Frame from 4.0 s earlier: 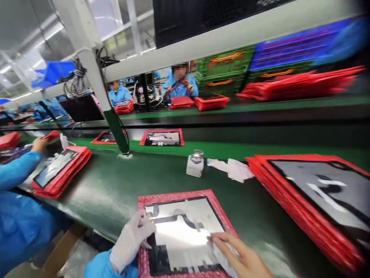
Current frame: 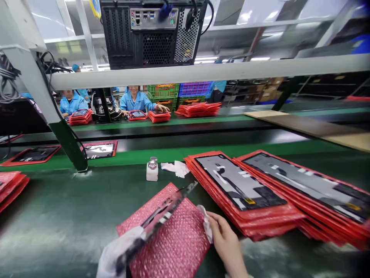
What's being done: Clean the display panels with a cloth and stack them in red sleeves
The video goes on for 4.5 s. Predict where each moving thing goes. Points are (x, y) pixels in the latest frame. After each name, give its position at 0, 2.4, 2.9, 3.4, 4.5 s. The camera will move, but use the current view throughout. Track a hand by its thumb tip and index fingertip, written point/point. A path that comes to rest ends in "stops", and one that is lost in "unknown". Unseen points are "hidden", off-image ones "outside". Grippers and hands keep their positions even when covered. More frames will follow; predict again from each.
white wiping cloth: (206, 225) hidden (302, 223) hidden (182, 230)
display panel: (159, 222) (115, 149) stops
display panel: (234, 180) (234, 180) (234, 180) (195, 200) (154, 215)
red bubble sleeve: (236, 184) (236, 184) (240, 186) (203, 210) (153, 230)

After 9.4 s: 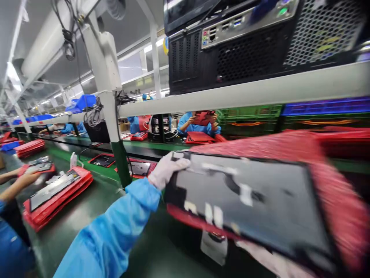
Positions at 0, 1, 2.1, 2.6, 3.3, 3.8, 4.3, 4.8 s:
display panel: (249, 205) (165, 179) stops
red bubble sleeve: (260, 193) (166, 182) stops

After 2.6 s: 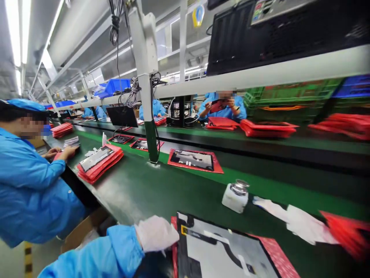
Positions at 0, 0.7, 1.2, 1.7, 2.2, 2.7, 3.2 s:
white wiping cloth: hidden outside (225, 274) (191, 229) (241, 245) outside (236, 254)
display panel: (225, 253) (232, 270) (227, 270) (227, 273) (222, 270) outside hidden
red bubble sleeve: (237, 256) outside stops
left hand: (179, 231)/(172, 238) (199, 249)/(202, 240) (200, 267)/(203, 245) (194, 264)/(197, 251) (195, 266)/(198, 253) (197, 257)/(203, 248) unknown

